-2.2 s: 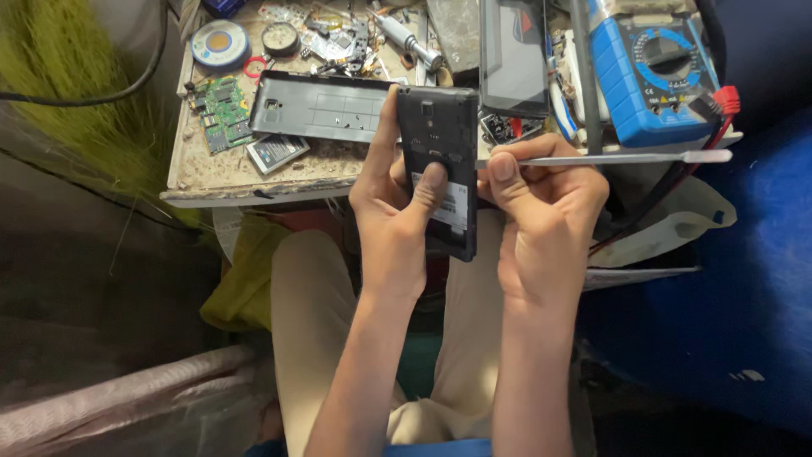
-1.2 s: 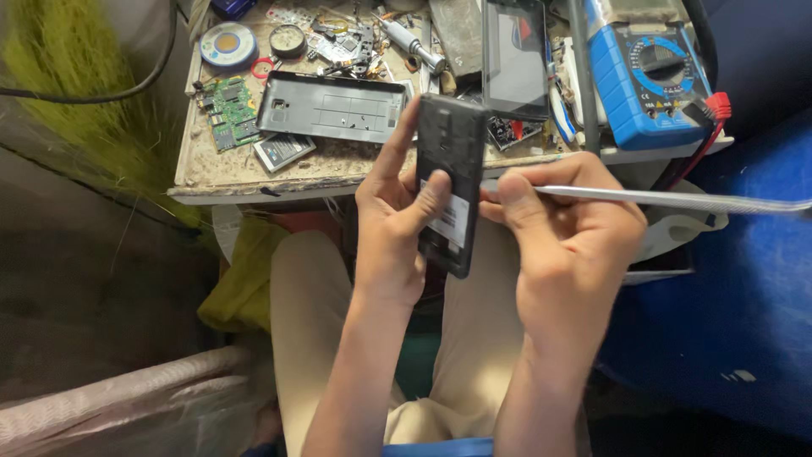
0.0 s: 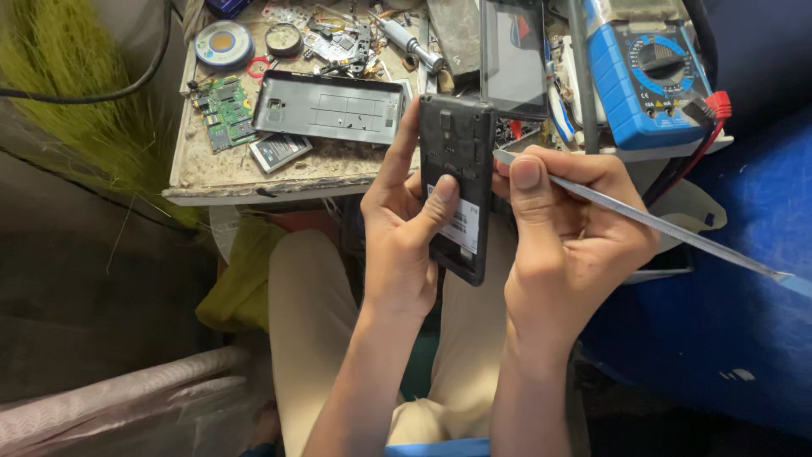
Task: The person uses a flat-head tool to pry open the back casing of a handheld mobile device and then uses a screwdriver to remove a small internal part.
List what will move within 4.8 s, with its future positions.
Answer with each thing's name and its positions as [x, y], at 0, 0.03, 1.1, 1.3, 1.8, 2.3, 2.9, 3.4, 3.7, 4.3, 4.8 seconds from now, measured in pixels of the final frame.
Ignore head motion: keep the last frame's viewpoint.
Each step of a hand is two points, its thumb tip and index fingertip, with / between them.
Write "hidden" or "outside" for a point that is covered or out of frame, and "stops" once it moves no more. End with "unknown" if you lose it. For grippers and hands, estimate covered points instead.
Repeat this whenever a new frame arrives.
black smartphone without back cover: [457, 187] [457, 187] [452, 180] [455, 181] [469, 206] [478, 207] [482, 214] [481, 208] [479, 208] [470, 201] [469, 197]
flat metal pry tool: [650, 220] [650, 220] [610, 265] [633, 217] [614, 179] [631, 185] [646, 205] [673, 218] [673, 220] [668, 226] [671, 237]
left hand: [459, 183]/[416, 104] [460, 183]/[415, 104] [463, 187]/[396, 124] [464, 188]/[402, 123] [473, 207]/[431, 129] [500, 223]/[471, 136] [504, 243]/[468, 142] [517, 246]/[454, 136] [513, 246]/[450, 133] [503, 248]/[439, 129] [500, 245]/[432, 127]
right hand: [522, 157]/[526, 171] [521, 157]/[526, 171] [516, 157]/[528, 174] [520, 155]/[534, 166] [541, 173]/[538, 190] [545, 155]/[540, 160] [566, 157]/[562, 150] [574, 156]/[592, 164] [568, 157]/[587, 162] [565, 162]/[586, 178] [561, 173]/[590, 190]

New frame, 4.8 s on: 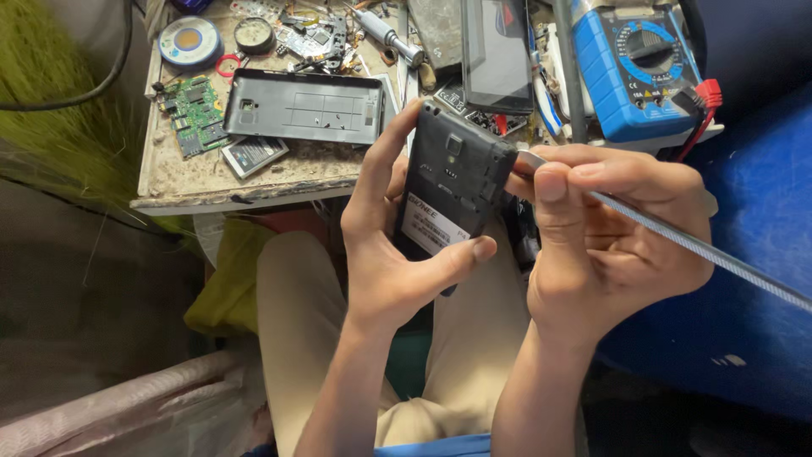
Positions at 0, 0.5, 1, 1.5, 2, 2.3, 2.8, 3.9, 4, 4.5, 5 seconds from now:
black smartphone without back cover: [452, 190] [454, 196] [471, 204] [485, 205] [484, 202] [472, 207] [446, 197] [349, 180] [351, 182] [338, 187] [331, 185]
flat metal pry tool: [670, 232] [676, 204] [712, 186] [732, 226] [711, 243] [695, 242] [662, 291] [640, 227] [635, 230] [588, 227] [584, 230]
left hand: [486, 240]/[410, 115] [479, 245]/[423, 123] [486, 258]/[439, 132] [478, 228]/[449, 160] [464, 216]/[483, 182] [481, 211]/[494, 200] [445, 207]/[456, 174] [337, 179]/[277, 120] [339, 180]/[289, 121] [322, 183]/[266, 123] [311, 193]/[226, 118]
right hand: [548, 163]/[581, 181] [562, 163]/[594, 192] [611, 190]/[630, 200] [606, 183]/[648, 203] [590, 186]/[628, 195] [593, 199]/[633, 203] [531, 173]/[546, 146] [575, 175]/[542, 118] [566, 191]/[534, 145] [459, 220]/[541, 174] [462, 210]/[535, 208]

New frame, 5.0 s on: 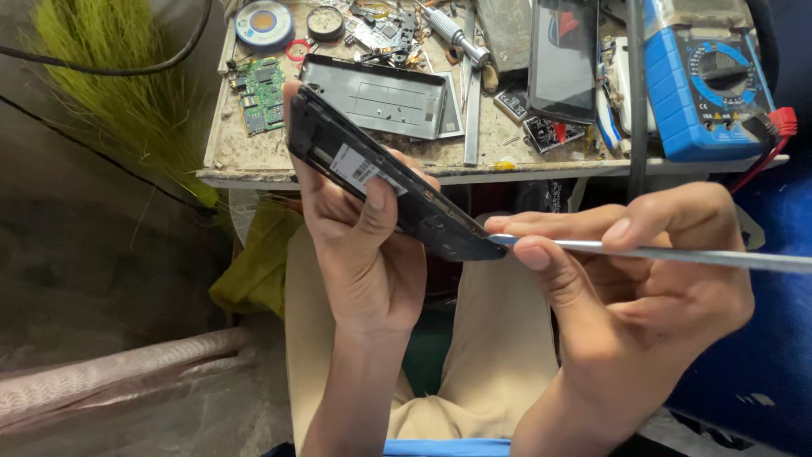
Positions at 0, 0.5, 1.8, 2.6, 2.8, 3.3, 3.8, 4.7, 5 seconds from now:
black smartphone without back cover: [391, 180] [371, 189] [380, 201] [379, 210] [400, 215] [416, 209] [401, 164] [367, 175] [363, 178]
flat metal pry tool: [660, 254] [646, 324] [647, 260] [618, 193] [626, 165] [621, 168] [658, 195] [644, 234] [638, 244]
left hand: [379, 187]/[293, 103] [365, 189]/[257, 120] [388, 204]/[325, 160] [391, 208]/[347, 190] [411, 209]/[366, 178] [418, 206]/[379, 162] [391, 164]/[344, 128] [344, 171]/[324, 141] [338, 172]/[326, 140]
right hand: [527, 220]/[608, 226] [511, 217]/[577, 248] [521, 225]/[585, 252] [502, 227]/[548, 230] [494, 244]/[547, 231] [515, 255]/[552, 235] [508, 190]/[526, 177] [505, 209]/[524, 210] [497, 212]/[516, 213]

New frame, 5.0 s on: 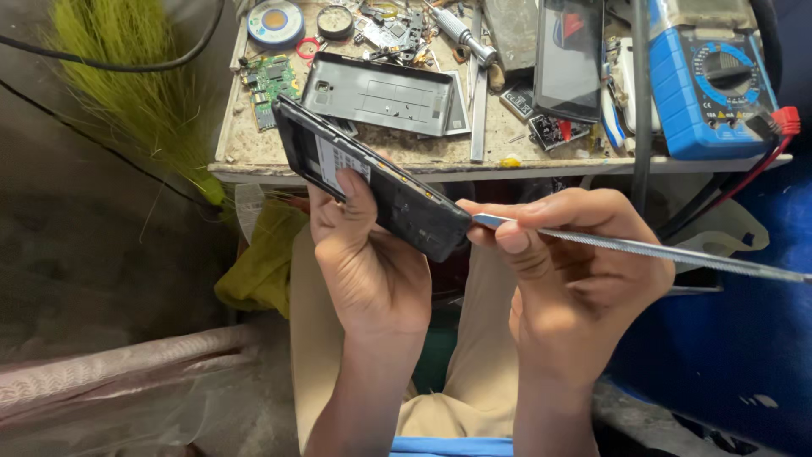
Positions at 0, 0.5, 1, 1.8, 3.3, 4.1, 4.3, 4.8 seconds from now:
black smartphone without back cover: [369, 179] [370, 183] [371, 187] [385, 191] [374, 204] [420, 205] [419, 205] [394, 211]
flat metal pry tool: [644, 249] [640, 245] [647, 256] [650, 242] [649, 230] [666, 218] [675, 212] [661, 217]
left hand: [345, 173]/[333, 142] [345, 173]/[333, 140] [360, 185]/[321, 156] [373, 188]/[333, 153] [375, 202]/[323, 176] [400, 196]/[387, 167] [400, 197]/[380, 169] [393, 204]/[356, 179]
right hand: [503, 214]/[522, 215] [504, 221]/[523, 223] [498, 205]/[530, 225] [526, 216]/[543, 231] [506, 239]/[529, 247] [587, 237]/[551, 232] [594, 216]/[565, 215] [561, 234]/[591, 260]

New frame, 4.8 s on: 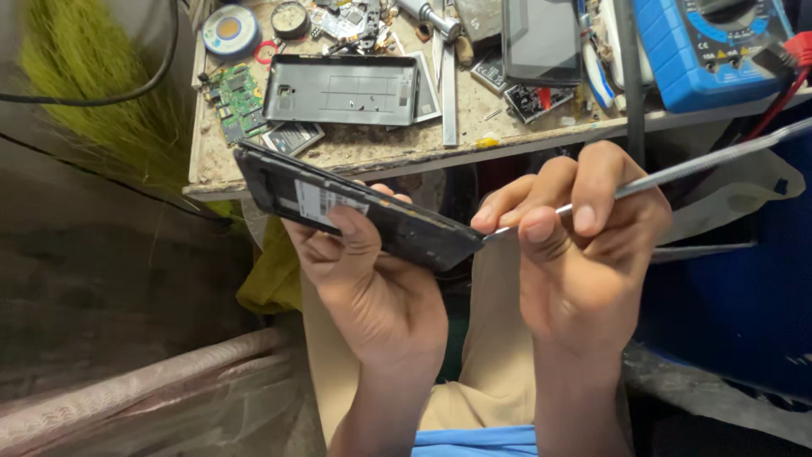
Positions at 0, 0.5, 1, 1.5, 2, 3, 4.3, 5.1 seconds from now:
black smartphone without back cover: [355, 209] [360, 205] [360, 208] [349, 220] [356, 222] [365, 208] [389, 191] [381, 163]
flat metal pry tool: [650, 182] [652, 196] [588, 175] [663, 225] [660, 174] [593, 161] [751, 196] [653, 83]
left hand: [349, 204]/[312, 180] [354, 204]/[314, 179] [352, 205]/[327, 190] [344, 218]/[296, 191] [352, 212]/[307, 195] [355, 205]/[319, 186] [424, 228]/[250, 136] [419, 171]/[374, 128]
right hand: [530, 217]/[576, 239] [526, 209]/[579, 237] [537, 213]/[567, 224] [526, 210]/[581, 241] [517, 194]/[567, 234] [519, 194]/[542, 197] [596, 232]/[627, 228] [533, 119]/[561, 130]

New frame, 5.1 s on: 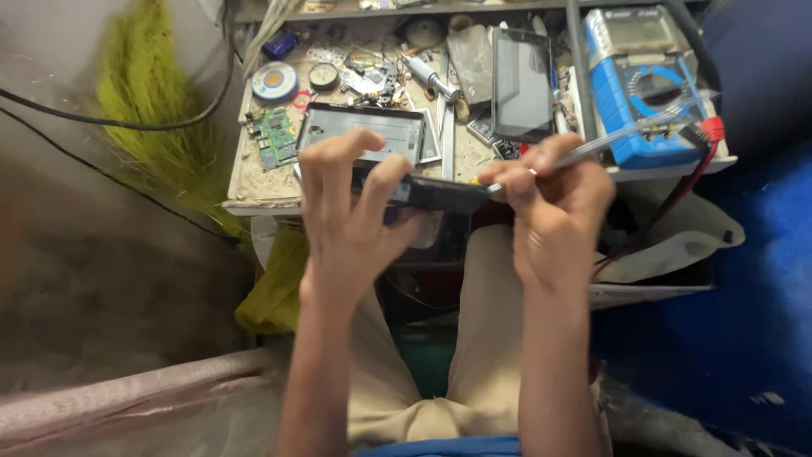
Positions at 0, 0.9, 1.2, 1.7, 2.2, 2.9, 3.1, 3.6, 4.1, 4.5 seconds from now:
black smartphone without back cover: [400, 190] [362, 150] [371, 157] [372, 154] [374, 151] [376, 161] [380, 162] [384, 160] [391, 160] [396, 159]
flat metal pry tool: [590, 149] [529, 51] [532, 55] [531, 55] [534, 56] [537, 65] stops
silver precision screwdriver: [431, 79] [431, 79] [431, 79] hidden hidden [361, 101] [387, 84] [396, 86] stops
left hand: [425, 199]/[400, 164] [374, 156]/[353, 102] [378, 36]/[363, 33] [442, 96]/[430, 62] [427, 40]/[450, 40] [316, 2]/outside [358, 20]/outside [378, 29]/outside [386, 25]/outside [386, 29]/outside
right hand: [512, 166]/[532, 175] [449, 101]/[468, 93] [449, 114]/[470, 102] [452, 109]/[469, 100] [448, 109]/[468, 101] [451, 114]/[473, 107] stops

